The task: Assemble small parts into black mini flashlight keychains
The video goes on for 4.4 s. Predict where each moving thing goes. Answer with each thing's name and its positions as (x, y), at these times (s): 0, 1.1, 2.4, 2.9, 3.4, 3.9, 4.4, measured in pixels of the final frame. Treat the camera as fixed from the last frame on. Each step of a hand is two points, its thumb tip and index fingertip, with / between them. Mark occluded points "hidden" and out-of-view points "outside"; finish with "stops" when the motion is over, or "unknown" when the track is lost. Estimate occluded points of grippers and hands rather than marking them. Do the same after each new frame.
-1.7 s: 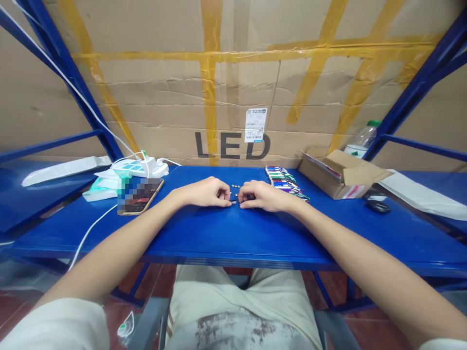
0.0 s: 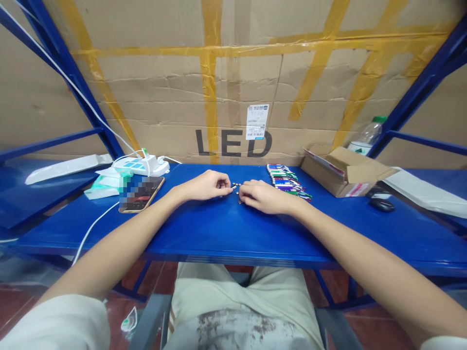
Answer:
black mini flashlight barrel: (226, 187) (227, 184) (229, 180) (228, 179) (236, 188) (236, 187) (234, 181)
silver button battery: (242, 202) (242, 202) hidden (238, 187) (242, 184) hidden hidden
left hand: (234, 192)/(228, 192) (234, 188)/(229, 189) (234, 181)/(232, 182) (234, 182)/(231, 183) (244, 196)/(239, 193) (242, 193)/(241, 191) (240, 186)/(239, 183)
right hand: (242, 198)/(244, 203) (246, 199)/(249, 204) (243, 204)/(243, 205) (247, 203)/(242, 199) (244, 186)/(244, 174) (244, 185)/(242, 173) (245, 186)/(246, 183)

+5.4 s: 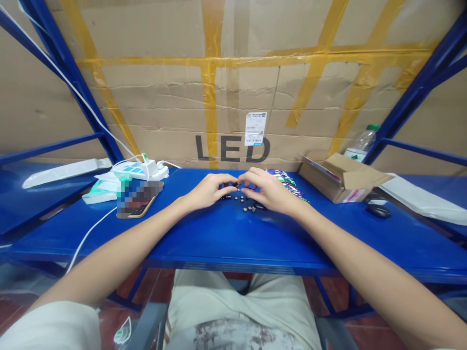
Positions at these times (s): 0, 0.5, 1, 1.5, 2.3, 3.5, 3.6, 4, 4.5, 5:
silver button battery: (245, 209) (245, 209) (241, 201) (237, 194) (241, 189) hidden hidden hidden hidden hidden
silver button battery: (254, 209) (254, 209) (254, 209) (254, 209) (254, 209) (250, 199) (246, 191) (240, 192) hidden hidden
left hand: (237, 189)/(241, 185) (234, 187)/(234, 184) (234, 189)/(236, 186) (233, 189)/(235, 185) (240, 199)/(237, 195) stops
right hand: (243, 188)/(238, 187) (246, 206)/(245, 200) (248, 210)/(243, 207) (247, 210)/(242, 206) (242, 192)/(243, 188) (253, 203)/(248, 199) (251, 196)/(248, 191) (244, 194)/(242, 188) (243, 193)/(240, 188) (244, 194)/(243, 195)

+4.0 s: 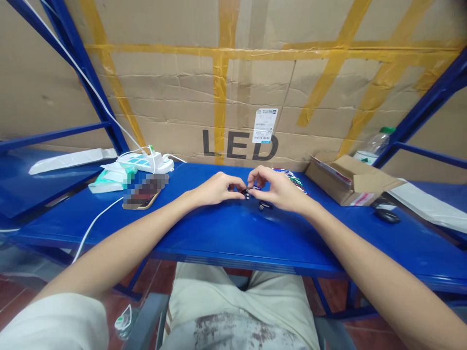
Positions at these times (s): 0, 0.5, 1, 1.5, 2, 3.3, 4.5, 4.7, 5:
left hand: (246, 198)/(246, 195) (247, 198)/(245, 193) (246, 197)/(246, 192) (245, 195)/(245, 190) (245, 197)/(246, 191) (247, 194)/(246, 192) (243, 188)/(241, 187) stops
right hand: (251, 191)/(250, 185) (251, 190)/(248, 185) (252, 192)/(250, 192) (261, 209)/(263, 209) (258, 207)/(261, 207) (252, 191)/(253, 195) (249, 187)/(250, 187) (248, 191)/(249, 188) (248, 191)/(249, 189)

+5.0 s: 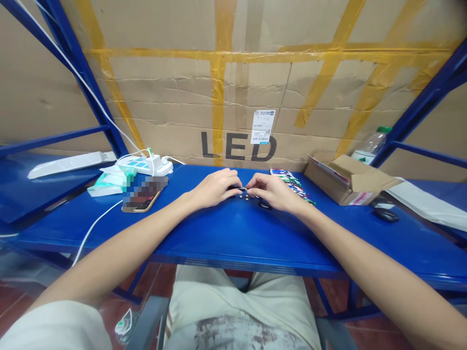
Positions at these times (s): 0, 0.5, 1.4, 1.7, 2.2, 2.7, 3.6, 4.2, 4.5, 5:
right hand: (247, 192)/(248, 190) (249, 186)/(251, 189) (246, 188)/(253, 186) (244, 192)/(247, 188) (243, 187)/(251, 191) (243, 189)/(252, 199) (240, 185)/(253, 196) (241, 188)/(250, 188) (242, 191)/(249, 188) (242, 189)/(252, 192)

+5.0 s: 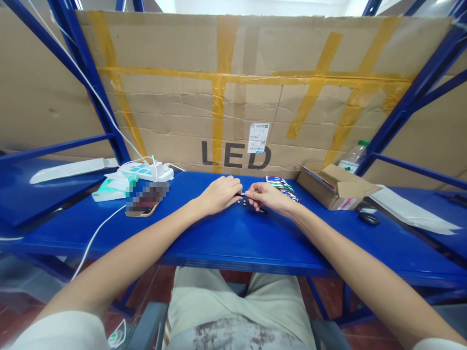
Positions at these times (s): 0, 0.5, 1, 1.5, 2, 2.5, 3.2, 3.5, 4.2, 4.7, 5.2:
right hand: (240, 195)/(249, 198) (242, 196)/(251, 196) (244, 195)/(249, 193) (248, 197)/(252, 196) (244, 200)/(253, 201) (242, 199)/(255, 202) (240, 195)/(252, 200) (241, 188)/(250, 194) (245, 184)/(252, 196) (249, 183)/(257, 193) (277, 191)/(281, 209)

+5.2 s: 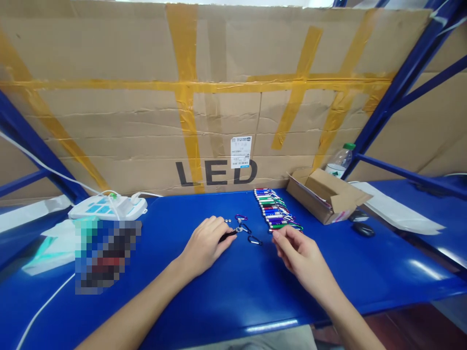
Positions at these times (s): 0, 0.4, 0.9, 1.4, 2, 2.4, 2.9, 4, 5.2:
black mini flashlight barrel: (228, 233) (229, 230) (232, 228) (234, 231) (235, 230) (224, 222) (226, 222) (230, 229) (228, 230)
black carabiner with flashlight end cap: (252, 238) (252, 238) (252, 238) (252, 238) (252, 238) (248, 237) (245, 225) stops
left hand: (235, 236)/(230, 237) (234, 234)/(233, 230) (233, 232)/(233, 226) (237, 237)/(236, 230) (237, 236)/(234, 228) (226, 225)/(227, 219) (228, 227)/(228, 221) (235, 232)/(235, 227) (236, 235)/(233, 229)
right hand: (272, 229)/(278, 247) (257, 243)/(259, 243) (239, 229)/(241, 233) (244, 231)/(247, 238) (240, 229)/(247, 235) (253, 247)/(254, 248) (246, 225)/(242, 222) (238, 235)/(240, 234) (242, 229)/(239, 227)

